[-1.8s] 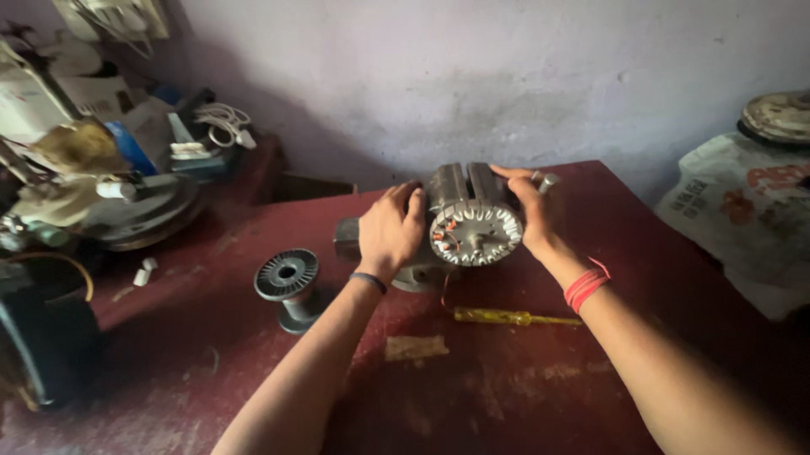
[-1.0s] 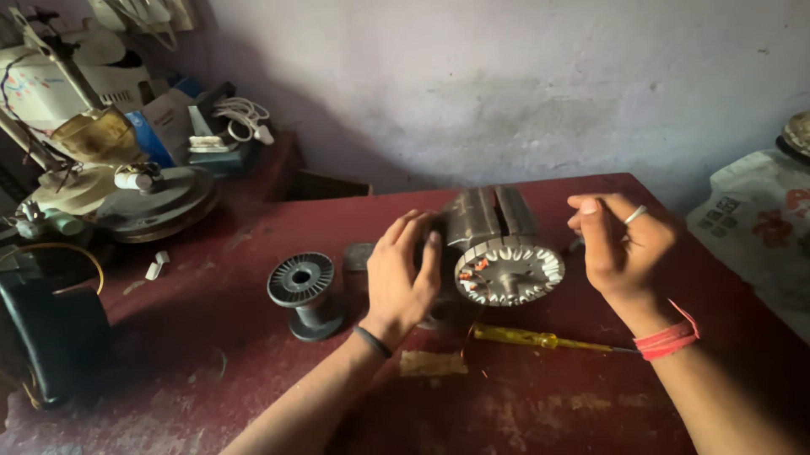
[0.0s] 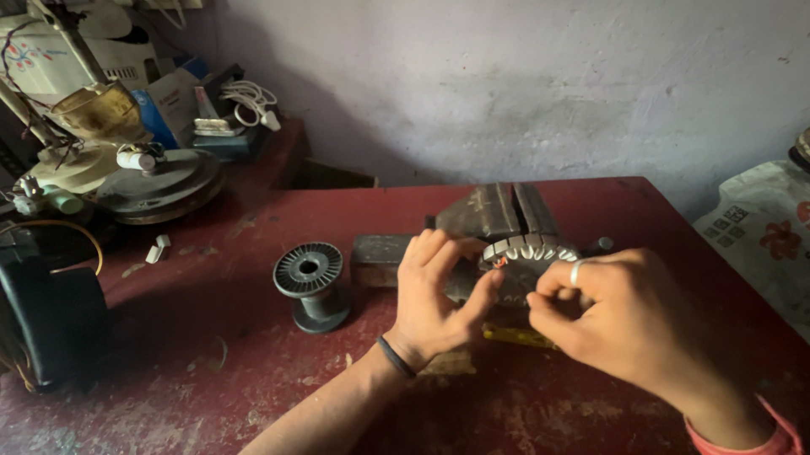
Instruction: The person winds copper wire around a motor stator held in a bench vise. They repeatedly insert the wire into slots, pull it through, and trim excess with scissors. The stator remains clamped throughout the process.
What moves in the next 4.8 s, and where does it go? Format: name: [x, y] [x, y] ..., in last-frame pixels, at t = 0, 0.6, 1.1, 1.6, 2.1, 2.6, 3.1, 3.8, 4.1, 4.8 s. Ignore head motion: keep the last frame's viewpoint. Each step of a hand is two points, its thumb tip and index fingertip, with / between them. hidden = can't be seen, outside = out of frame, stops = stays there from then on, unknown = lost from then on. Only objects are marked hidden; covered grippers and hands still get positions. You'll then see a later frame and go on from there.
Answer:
thin copper wire: [521, 288] [516, 255] [499, 243] [523, 240] [528, 252] [553, 262] [520, 253] [541, 254] [543, 260] [539, 292]
left hand: [496, 274]/[482, 252] [491, 275]/[476, 254] [493, 284]/[481, 258] [480, 286]/[499, 237] [490, 267]/[477, 245] [511, 277]/[485, 248] [512, 277]/[511, 253] [513, 281]/[512, 244] [510, 274]/[514, 245] [497, 284]/[506, 245]
right hand: [530, 300]/[540, 292] [533, 259]/[522, 249] [514, 253]/[518, 232] [544, 253]/[540, 242] [546, 261]/[546, 251] [579, 267]/[579, 259] [538, 263]/[538, 249] [557, 257]/[557, 248] [557, 263]/[557, 250] [553, 274]/[557, 277]

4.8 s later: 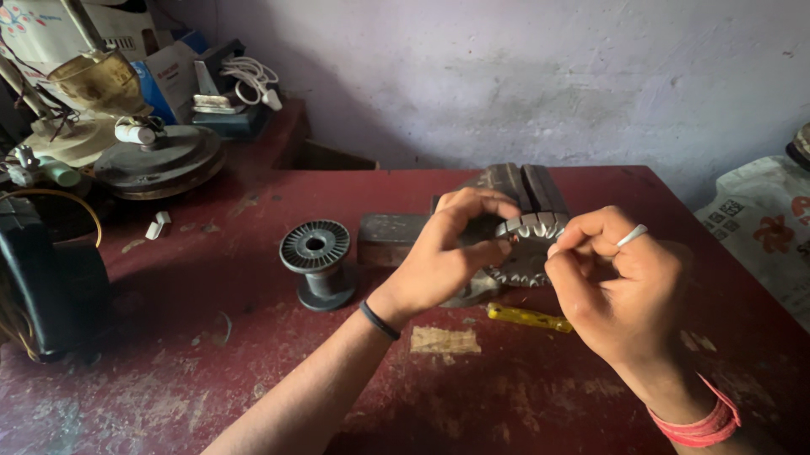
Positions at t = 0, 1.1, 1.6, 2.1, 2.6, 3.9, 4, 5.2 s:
thin copper wire: [545, 259] [551, 268] [540, 244] [548, 297] [572, 297] [579, 311] [581, 301] hidden
left hand: [504, 254]/[514, 218] [538, 252]/[520, 219] [531, 243]/[519, 206] [568, 242]/[553, 212] [565, 240]/[562, 202] [570, 253]/[573, 233] [568, 252]/[570, 235] [570, 254]/[570, 239]
right hand: [559, 242]/[563, 244] [562, 252]/[572, 265] [522, 294]/[528, 293] [551, 318]/[554, 317] [559, 320]/[566, 294] [580, 320]/[590, 306] [581, 303]/[587, 284] [584, 231]/[585, 175]

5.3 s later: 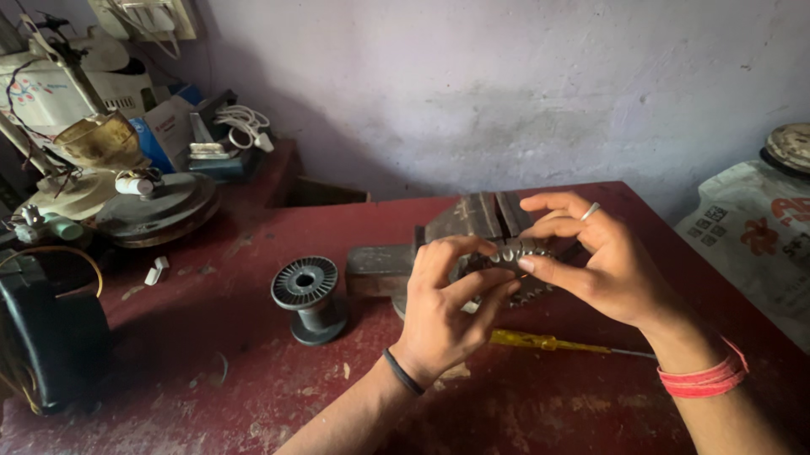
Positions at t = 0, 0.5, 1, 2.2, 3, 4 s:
thin copper wire: hidden [522, 279] [525, 303] [518, 254] [521, 252] [540, 299]
left hand: [509, 287]/[507, 274] [509, 289]/[507, 278] [507, 282]/[499, 272] [490, 281]/[510, 247] [496, 301]/[511, 231] [518, 267]/[509, 234]
right hand: [526, 265]/[524, 212] [535, 280]/[528, 234] [542, 318]/[545, 300] [526, 262]/[521, 246] [528, 259]/[528, 243] [533, 271]/[530, 261]

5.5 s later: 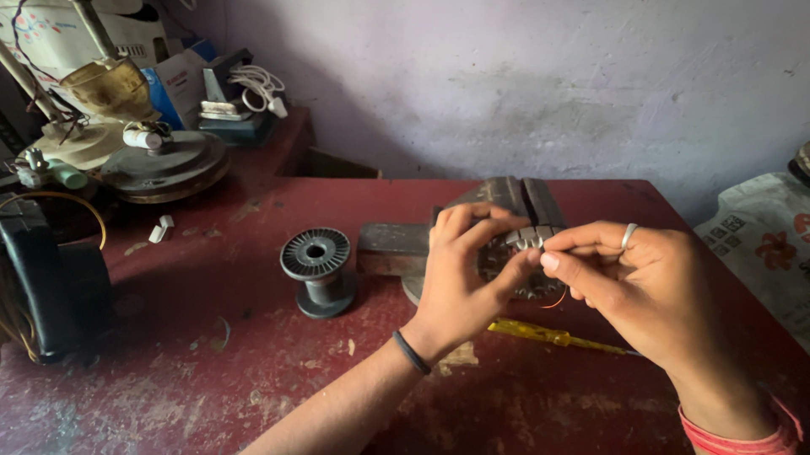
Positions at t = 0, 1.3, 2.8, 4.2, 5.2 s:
thin copper wire: [556, 301] [551, 340] [526, 344] [515, 375] hidden
left hand: [534, 258]/[521, 226] [523, 256]/[521, 226] [522, 268]/[517, 218] [521, 258]/[518, 216] [540, 286]/[519, 279]
right hand: [551, 256]/[546, 249] [543, 306]/[541, 297] [529, 328]/[527, 319] [534, 366]/[540, 367] [539, 256]/[527, 223]

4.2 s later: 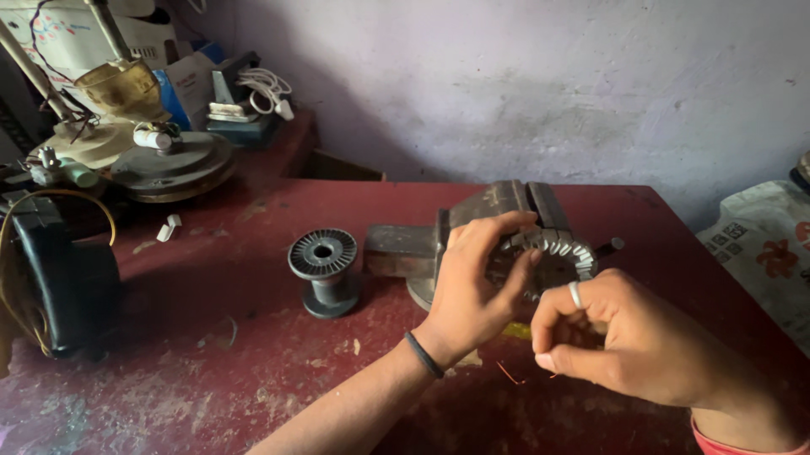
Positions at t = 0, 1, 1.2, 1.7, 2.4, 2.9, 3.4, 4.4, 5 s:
dark plastic wire spool: [327, 269] [327, 269] [327, 269] [327, 269] [327, 269] [327, 269] [327, 269] [327, 269] [353, 270]
thin copper wire: [525, 373] hidden hidden hidden hidden [527, 377] [464, 362] [444, 381] [480, 400]
left hand: [532, 258]/[529, 217] [551, 284]/[530, 278] [556, 274]/[526, 265] [573, 269]/[546, 277] [542, 337]/[508, 310] [554, 378]/[547, 359] [516, 446]/[509, 432] [490, 453]/[481, 444] outside
right hand: [543, 364]/[550, 365] [550, 256]/[538, 224] [548, 248]/[539, 222] [575, 251]/[559, 219] [606, 260]/[584, 229] [609, 260]/[593, 232] [596, 257]/[590, 235] [605, 258]/[584, 235] [613, 256]/[591, 233]

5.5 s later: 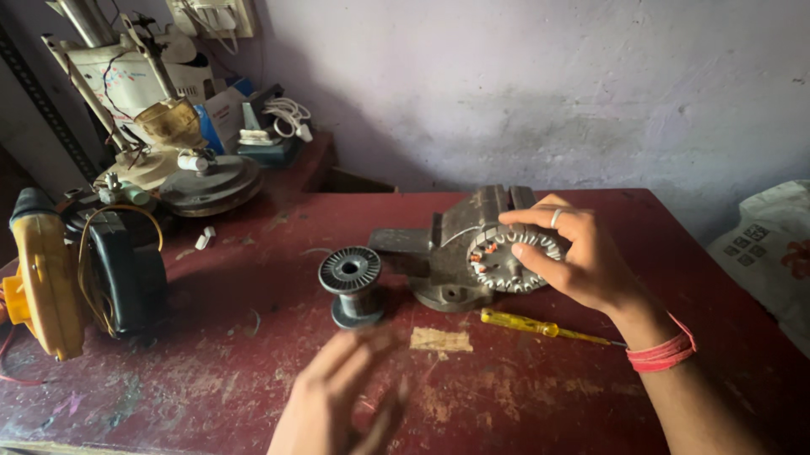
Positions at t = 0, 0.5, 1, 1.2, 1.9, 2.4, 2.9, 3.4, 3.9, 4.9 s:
thin copper wire: [428, 369] [444, 332] [440, 334] [463, 298] [484, 237] [481, 237] [476, 246] [475, 227] [478, 230] [490, 241]
left hand: [397, 392]/[396, 348] [440, 209]/[449, 197] [479, 261]/[493, 233] [492, 245]/[488, 228] [492, 264]/[488, 276] [482, 235]/[494, 271] [472, 253]/[477, 266] [480, 234]/[464, 225] [483, 231]/[465, 230] [491, 256]/[495, 267]
right hand: [521, 251]/[506, 223] [506, 248]/[495, 237] [484, 262]/[486, 255] [497, 226]/[496, 222] [498, 210]/[497, 200] [508, 214]/[493, 193] [481, 240]/[476, 232] [489, 221]/[484, 214] [493, 222]/[490, 219] [511, 219]/[490, 215]

